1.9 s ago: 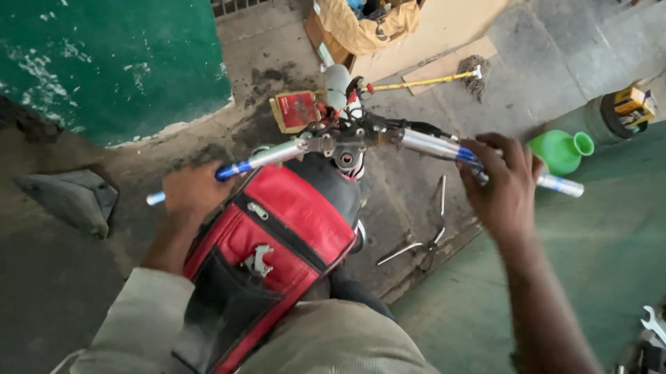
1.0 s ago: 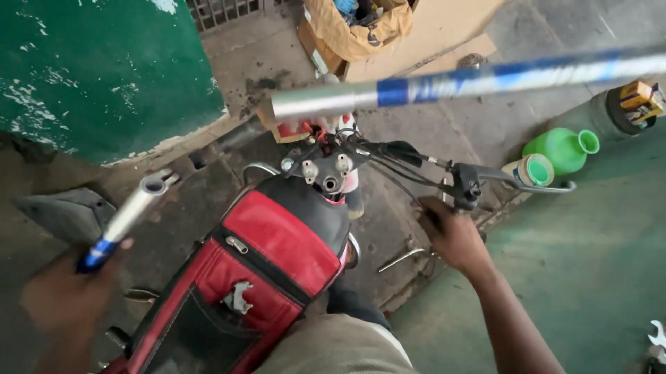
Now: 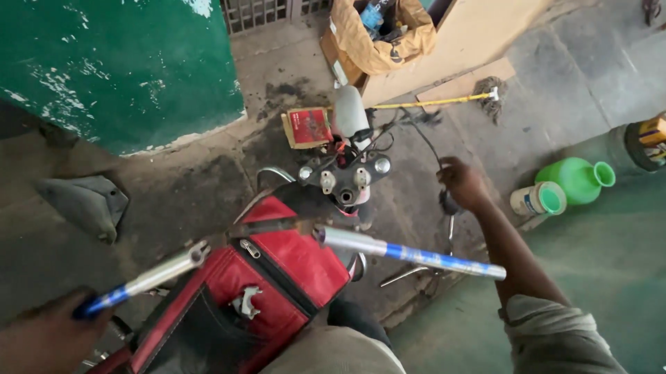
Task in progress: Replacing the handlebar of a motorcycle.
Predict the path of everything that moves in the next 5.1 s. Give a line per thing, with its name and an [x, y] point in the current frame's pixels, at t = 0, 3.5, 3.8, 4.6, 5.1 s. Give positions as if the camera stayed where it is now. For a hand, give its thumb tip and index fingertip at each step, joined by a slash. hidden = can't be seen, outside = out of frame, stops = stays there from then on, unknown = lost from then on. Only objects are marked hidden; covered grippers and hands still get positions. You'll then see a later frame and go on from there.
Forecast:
silver and blue handlebar: [265, 226] [260, 282] [322, 217] [375, 212] [373, 212]
black brake lever with cable: [450, 199] [404, 202] hidden hidden hidden
left hand: [86, 326]/[77, 310] [25, 314]/[35, 299] [107, 189]/[122, 175] [303, 94]/[299, 86] [296, 86]/[306, 74]
right hand: [442, 175]/[439, 162] [405, 168]/[402, 176] [437, 265]/[418, 262] [377, 330]/[378, 323] [347, 336]/[348, 307]

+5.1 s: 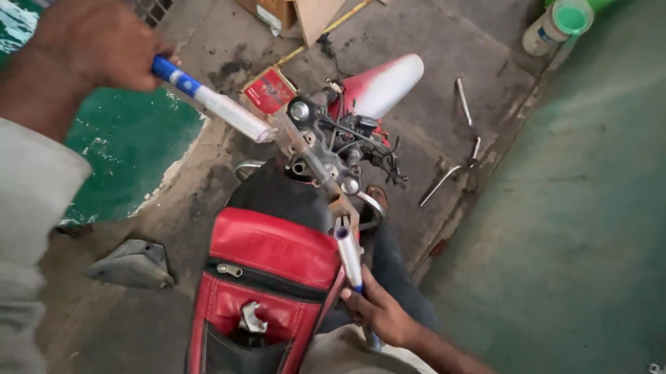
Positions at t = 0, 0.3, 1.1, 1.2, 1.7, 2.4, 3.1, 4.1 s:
silver and blue handlebar: [312, 161] [313, 163] [279, 143] [277, 142] [277, 128] [261, 116] [232, 164] [218, 254]
motorcycle front fork with wheel and red-white fender: [375, 91] [376, 80] [299, 61] [292, 59] [274, 60] [260, 63] [268, 82] [268, 82]
left hand: [148, 80]/[151, 61] [138, 66]/[143, 50] [153, 209]/[135, 210] [154, 214]/[138, 216] [176, 225]/[162, 221] [188, 232]/[175, 229] [241, 199]/[186, 154] [292, 217]/[289, 211]
right hand: [345, 292]/[342, 261] [348, 285]/[344, 266] [367, 181]/[387, 167] [362, 171]/[386, 156] [366, 120]/[375, 107] [345, 90]/[353, 73] [397, 115]/[419, 85] [321, 87]/[321, 97]

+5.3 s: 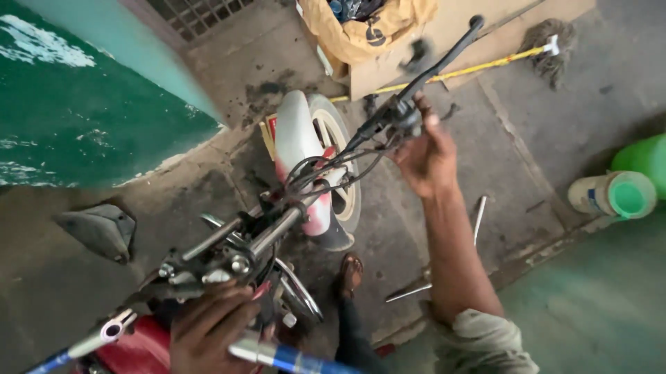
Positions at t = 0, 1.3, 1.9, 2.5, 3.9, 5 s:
silver and blue handlebar: [185, 293] [237, 257] [232, 259] stops
black brake lever with cable: [408, 99] [365, 276] [405, 267] [436, 249] [438, 227] [454, 230]
black ring-shaped switch housing with cable: hidden hidden hidden [218, 158] hidden [183, 75]
left hand: [269, 327]/[254, 307] [288, 332]/[279, 295] [295, 249]/[299, 234] [234, 153]/[229, 156] [202, 142]/[199, 105] [172, 55]/[173, 58]
right hand: [448, 120]/[415, 99] [455, 288]/[423, 273] [490, 268]/[460, 254] [514, 246]/[488, 241] [514, 219]/[488, 216] [523, 225]/[503, 227]

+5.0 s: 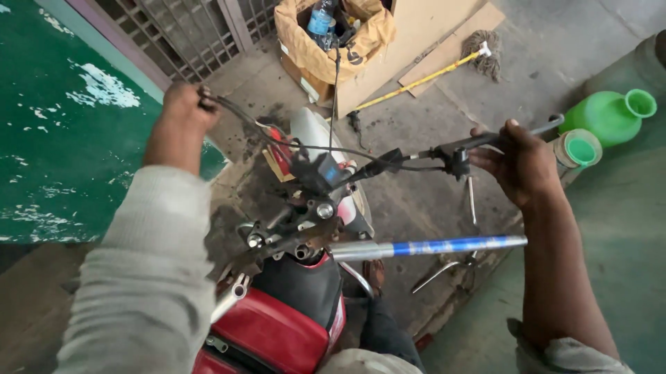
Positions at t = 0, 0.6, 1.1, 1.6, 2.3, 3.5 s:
silver and blue handlebar: [286, 243] [286, 243] [286, 243] [286, 243] [251, 245] [245, 258]
black brake lever with cable: [466, 148] [465, 157] [464, 160] [451, 167] [457, 168] [459, 190]
black ring-shaped switch housing with cable: [206, 100] [269, 107] [297, 106] [337, 100] [358, 140] hidden
left hand: [196, 84]/[198, 85] [272, 115]/[265, 104] [297, 85]/[298, 90] [351, 134]/[323, 91] [386, 244]/[367, 224] [384, 246]/[361, 221]
right hand: [515, 123]/[501, 130] [513, 134]/[498, 133] [511, 143]/[497, 136] [483, 149]/[469, 153] [458, 149]/[444, 157] [461, 178]/[444, 186]

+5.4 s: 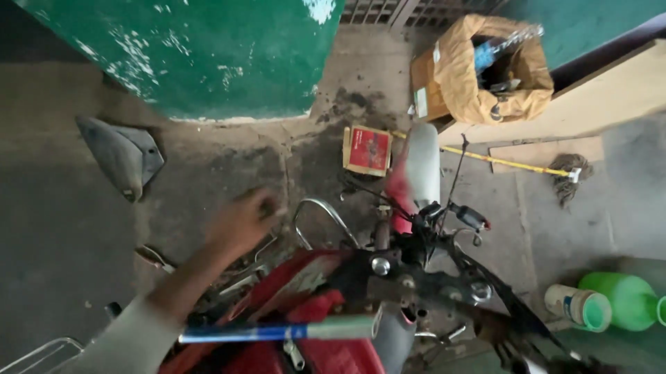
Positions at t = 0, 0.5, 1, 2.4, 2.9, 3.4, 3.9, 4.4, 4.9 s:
silver and blue handlebar: hidden hidden hidden [427, 276] [508, 286] [493, 275] [480, 266] [451, 275] [420, 264]
black brake lever with cable: hidden hidden hidden hidden hidden hidden hidden [607, 355] [579, 325]
black clutch lever with cable: hidden hidden [251, 141] [206, 292] [210, 247] [222, 233] [245, 245] [339, 217] [297, 229]
left hand: [284, 216]/[275, 207] [359, 197]/[365, 187] [259, 177]/[269, 159] [211, 320]/[243, 240] [210, 271]/[244, 203] [226, 271]/[251, 193] [238, 295]/[284, 220] [340, 262]/[364, 203] [290, 271]/[270, 242]

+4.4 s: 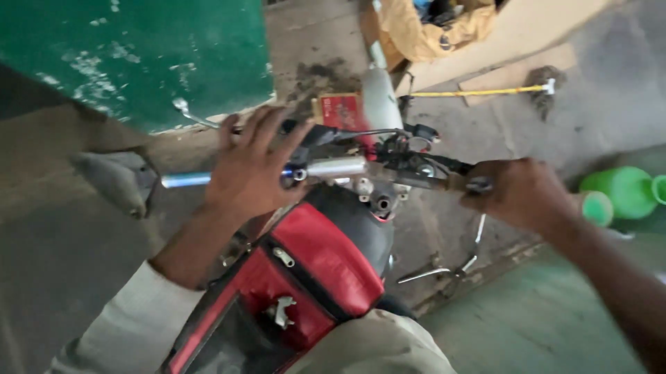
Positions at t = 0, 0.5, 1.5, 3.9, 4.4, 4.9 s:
silver and blue handlebar: [416, 180] [394, 189] [410, 194] hidden [399, 201] [399, 201]
black brake lever with cable: [567, 208] [554, 207] [588, 202] hidden [572, 208] [572, 208]
black clutch lever with cable: [286, 137] [265, 173] [274, 174] hidden [262, 192] [262, 192]
left hand: [309, 188]/[309, 124] [273, 216]/[250, 197] [275, 219]/[258, 183] [346, 155]/[339, 135] [242, 244]/[219, 221] [233, 351]/[221, 333]
right hand: [468, 204]/[470, 178] [444, 205]/[450, 181] [551, 233]/[592, 192] outside outside/[460, 367] [282, 328]/[271, 302]

